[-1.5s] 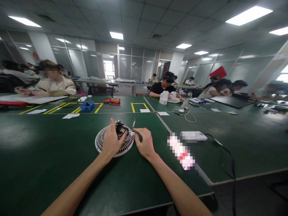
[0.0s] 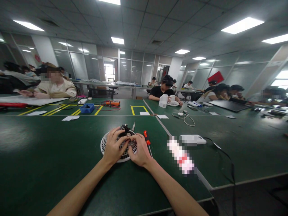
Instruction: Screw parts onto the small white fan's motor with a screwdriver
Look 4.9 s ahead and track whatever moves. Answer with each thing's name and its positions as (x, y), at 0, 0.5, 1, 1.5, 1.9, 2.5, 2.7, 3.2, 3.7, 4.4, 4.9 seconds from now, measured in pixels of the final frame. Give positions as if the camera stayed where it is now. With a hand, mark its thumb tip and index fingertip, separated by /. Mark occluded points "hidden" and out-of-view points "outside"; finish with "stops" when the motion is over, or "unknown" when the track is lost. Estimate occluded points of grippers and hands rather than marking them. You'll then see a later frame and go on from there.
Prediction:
orange and black screwdriver: (148, 140) (146, 136) (148, 139) (145, 132) (148, 132) stops
right hand: (130, 148)/(128, 141) (143, 135)/(143, 128) (146, 140)/(148, 133) (144, 131)/(146, 127) (150, 132)/(152, 128) (151, 132)/(154, 131) (150, 132)/(154, 131) (151, 131)/(154, 131) stops

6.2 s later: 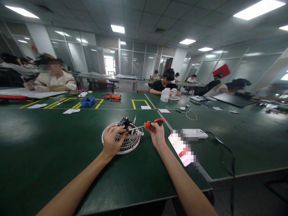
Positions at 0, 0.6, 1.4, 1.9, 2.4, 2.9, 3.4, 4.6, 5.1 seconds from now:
orange and black screwdriver: (149, 125) (150, 126) (155, 127) stops
left hand: (125, 132)/(125, 127) (126, 133)/(127, 129) (126, 132)/(122, 121) (124, 130)/(119, 120) stops

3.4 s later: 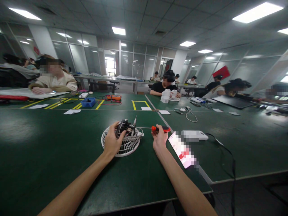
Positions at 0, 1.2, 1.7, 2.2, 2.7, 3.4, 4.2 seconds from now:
left hand: (124, 131)/(118, 122) (124, 130)/(119, 122) (124, 131)/(119, 122) (124, 131)/(119, 123) (124, 131)/(119, 123) (124, 131)/(119, 123) (132, 127)/(134, 116)

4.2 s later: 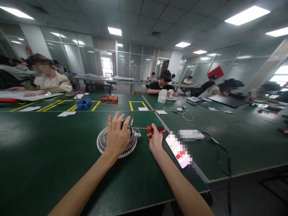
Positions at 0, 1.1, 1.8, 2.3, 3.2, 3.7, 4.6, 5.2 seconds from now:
left hand: (128, 128)/(130, 117) (124, 127)/(120, 121) (124, 127)/(117, 117) (124, 127)/(118, 120) (126, 127)/(116, 117) stops
right hand: (151, 123)/(154, 128) (151, 124)/(154, 128) (150, 123)/(153, 128) (149, 124)/(152, 127) (147, 123)/(150, 126) stops

